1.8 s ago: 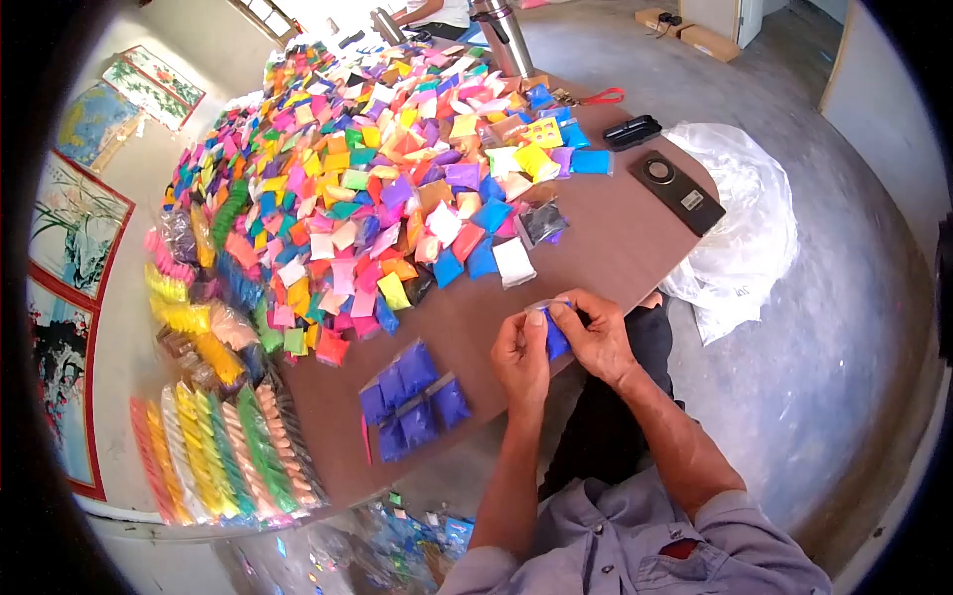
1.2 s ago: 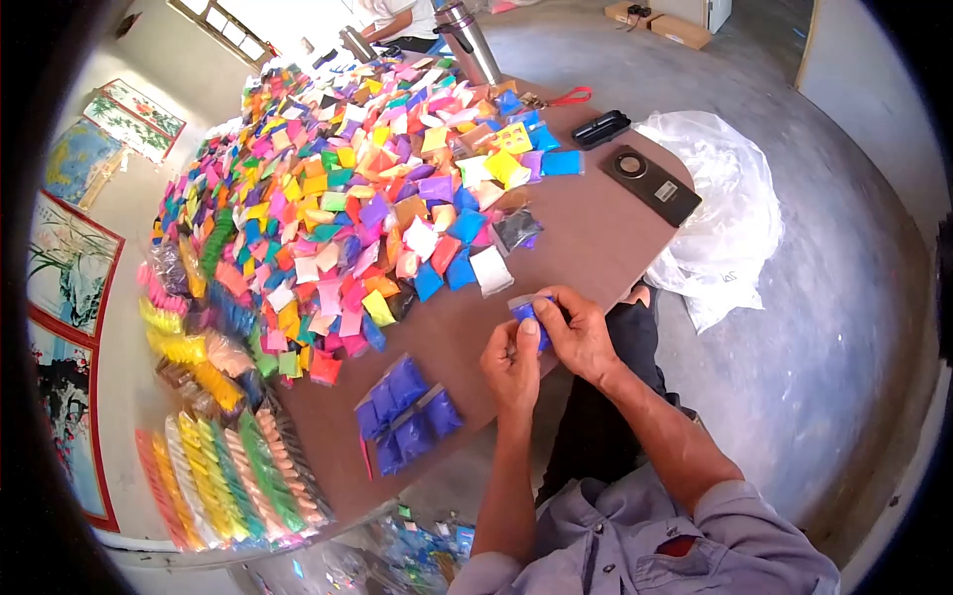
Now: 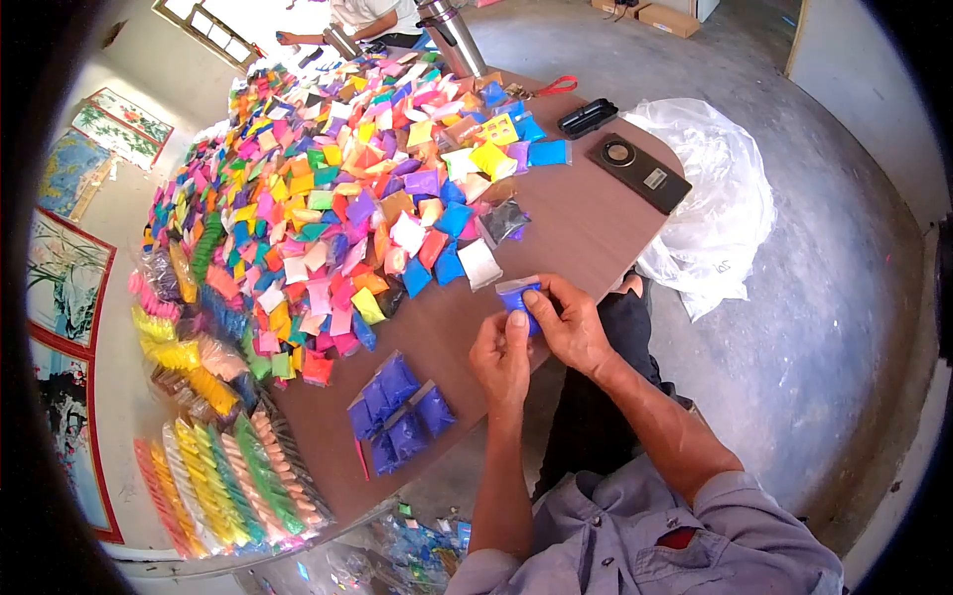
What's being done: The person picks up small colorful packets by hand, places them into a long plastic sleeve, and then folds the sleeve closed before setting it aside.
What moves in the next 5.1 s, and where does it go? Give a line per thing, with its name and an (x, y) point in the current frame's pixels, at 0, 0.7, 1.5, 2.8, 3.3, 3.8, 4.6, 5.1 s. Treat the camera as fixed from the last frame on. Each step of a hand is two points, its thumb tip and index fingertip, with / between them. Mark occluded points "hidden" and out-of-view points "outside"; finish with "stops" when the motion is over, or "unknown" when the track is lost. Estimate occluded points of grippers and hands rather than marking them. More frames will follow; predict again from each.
blue-violet packet: (520, 305) (519, 326) (517, 326) (524, 309) (527, 315) (530, 313) (523, 315) (519, 331)
left hand: (515, 312)/(525, 323) (504, 311)/(514, 310) (492, 315)/(505, 317) (516, 315)/(519, 312) (474, 289)/(477, 289) (499, 227)/(494, 200) (512, 311)/(508, 301) (503, 316)/(506, 310)

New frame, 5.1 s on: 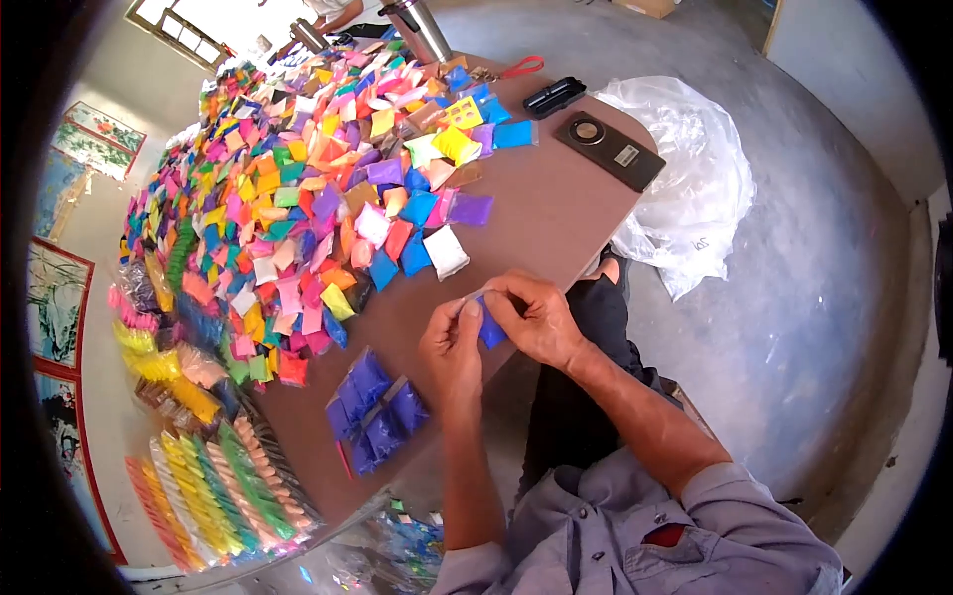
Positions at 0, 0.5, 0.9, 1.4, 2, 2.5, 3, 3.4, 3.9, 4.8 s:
blue-violet packet: (488, 320) (481, 319) (486, 320) (482, 313) (483, 313) (481, 304) (481, 299) (487, 311) (487, 323) (492, 331)
left hand: (470, 305)/(474, 299) (461, 309)/(467, 304) (468, 308)/(473, 302) (479, 309)/(482, 305) (487, 309)/(487, 305) (490, 316)/(488, 306) (490, 316)/(487, 305) (479, 311)/(475, 299) (473, 312)/(474, 304) (471, 312)/(469, 305)

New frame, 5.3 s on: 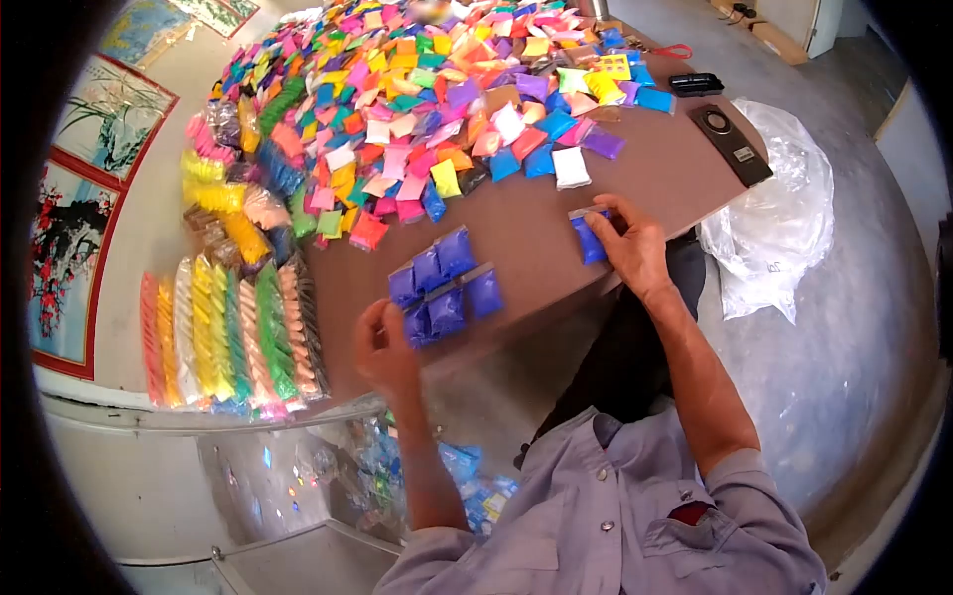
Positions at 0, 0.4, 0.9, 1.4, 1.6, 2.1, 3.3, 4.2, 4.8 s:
thin pink plastic tool: (386, 321) (386, 315) (343, 310) (568, 246) (601, 247) (603, 230) (602, 234) (571, 241) (447, 253)
left hand: (389, 311)/(384, 304) (386, 326)/(378, 329) (346, 323)/(349, 325) (551, 258)/(551, 252) (587, 256)/(584, 255) (582, 237)/(582, 234) (583, 234)/(580, 233) (565, 252)/(563, 254) (440, 273)/(438, 272)
right hand: (590, 220)/(595, 208) (591, 230)/(601, 213) (593, 265)/(592, 238) (611, 271)/(610, 246) (614, 276)/(615, 250) (617, 278)/(614, 254) (620, 272)/(612, 250) (616, 254)/(617, 239) (605, 261)/(615, 238)

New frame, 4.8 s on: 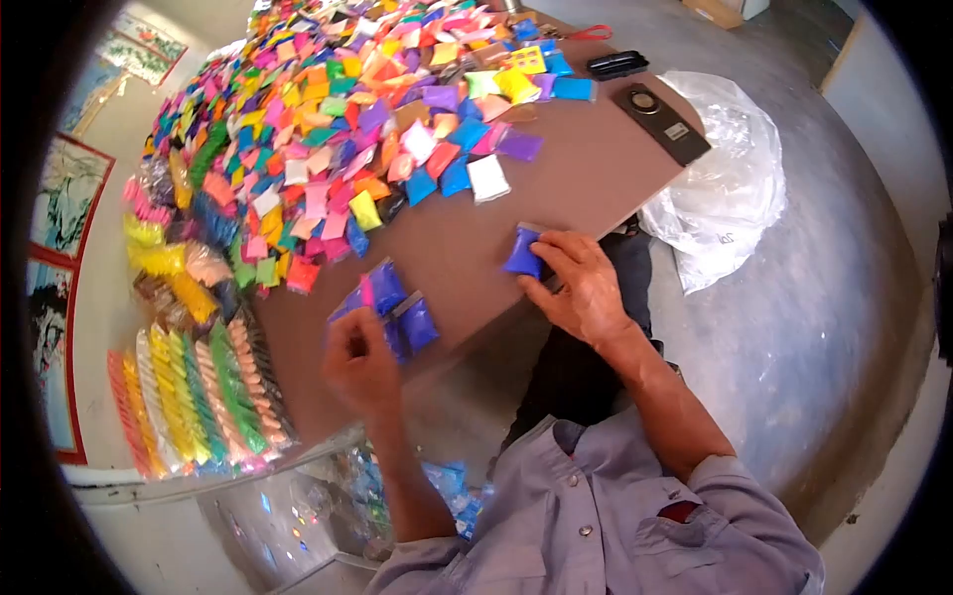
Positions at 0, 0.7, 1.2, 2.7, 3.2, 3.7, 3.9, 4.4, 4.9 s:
blue-violet packet: (526, 251) (410, 325) (408, 325) hidden hidden (413, 326) stops
thin pink plastic tool: (366, 296) (312, 363) (313, 359) hidden hidden hidden (322, 374) stops
long clear plastic sleeve: hidden hidden hidden hidden hidden (810, 232) (829, 298) (668, 351) (664, 340)
left hand: (364, 316)/(363, 315) (311, 369)/(312, 373) (313, 369)/(313, 370) unknown
right hand: (532, 274)/(538, 249) (428, 347)/(413, 328) (421, 346)/(405, 328) unknown

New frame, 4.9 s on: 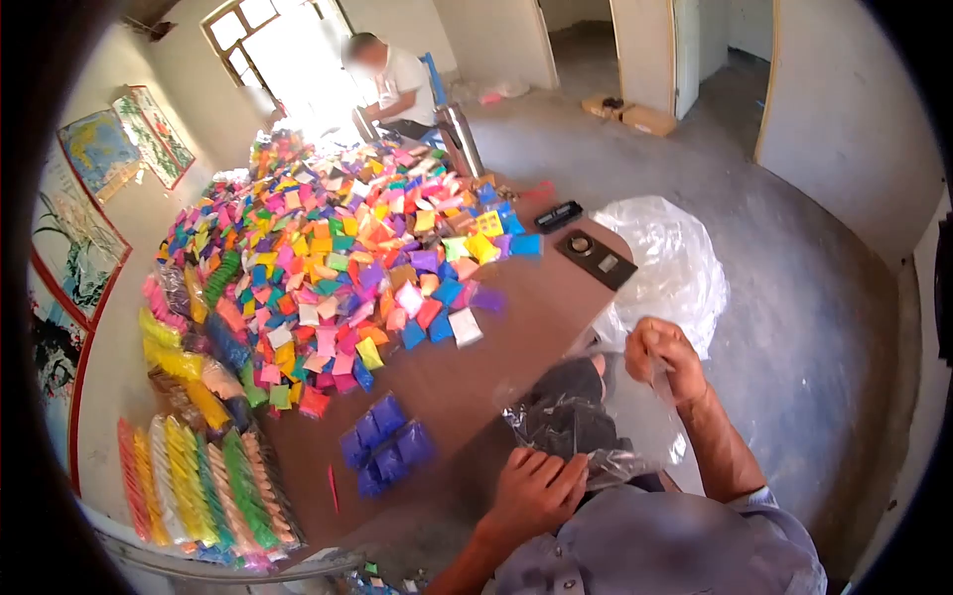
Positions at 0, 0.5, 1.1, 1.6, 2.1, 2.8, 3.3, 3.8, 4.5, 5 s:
long clear plastic sleeve: (599, 416) (567, 379) (591, 420) (625, 413) (620, 411) (582, 409) (561, 415) (546, 419) (539, 416) (525, 396)
left hand: (576, 475)/(582, 459) (560, 429)/(558, 412) (584, 455)/(588, 445) (624, 473)/(622, 446) (616, 496)/(620, 484) (593, 503)/(593, 475) (567, 465)/(573, 446) (521, 404)/(513, 376) (510, 364)/(511, 354) (580, 481)/(577, 459)
right hand: (649, 334)/(637, 354) (652, 343)/(630, 321) (650, 332)/(636, 342) (649, 351)/(641, 353) (673, 323)/(662, 330) (641, 334)/(630, 339) (607, 344)/(598, 350) (587, 346)/(577, 350) (556, 346)/(553, 358) (555, 320)/(550, 329)

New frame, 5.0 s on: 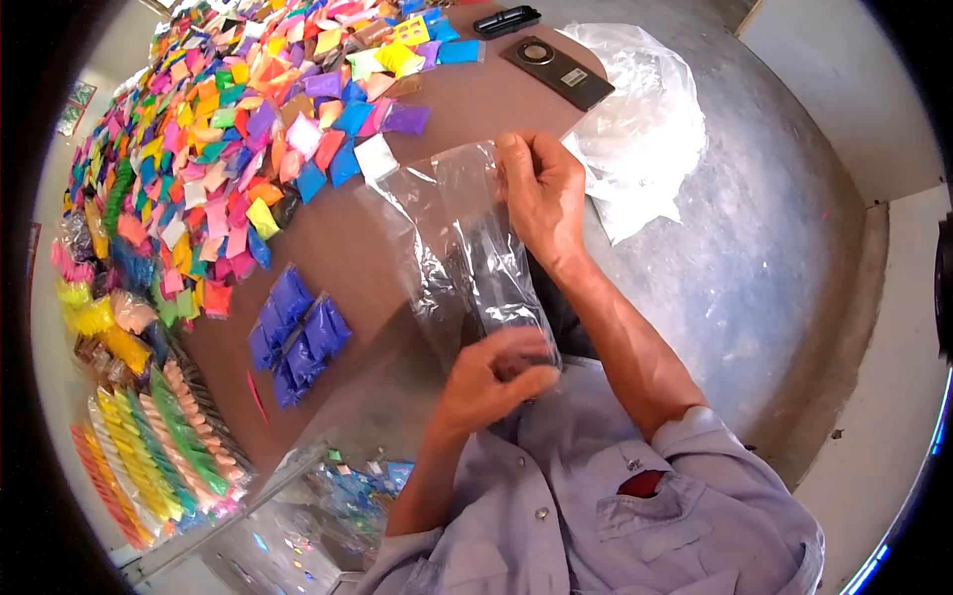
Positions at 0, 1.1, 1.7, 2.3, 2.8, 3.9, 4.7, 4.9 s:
blue-violet packet: (328, 326) (328, 326) (328, 326) (328, 326) hidden (368, 266) (392, 233) (406, 225)
long clear plastic sleeve: (462, 253) (340, 197) (317, 191) (316, 204) (335, 233) (342, 240) (348, 244) (347, 227)
left hand: (545, 374)/(539, 340) (415, 237)/(399, 199) (418, 242)/(380, 185) (424, 249)/(391, 186) (369, 290)/(340, 253) (350, 276)/(351, 277) (393, 248)/(381, 233) (408, 245)/(394, 229)
right hand: (504, 139)/(496, 153) (393, 177)/(408, 139) (403, 223)/(414, 181) (402, 243)/(410, 186) (406, 224)/(418, 177) (423, 206)/(432, 204) (424, 205)/(429, 206) (430, 198)/(433, 195)

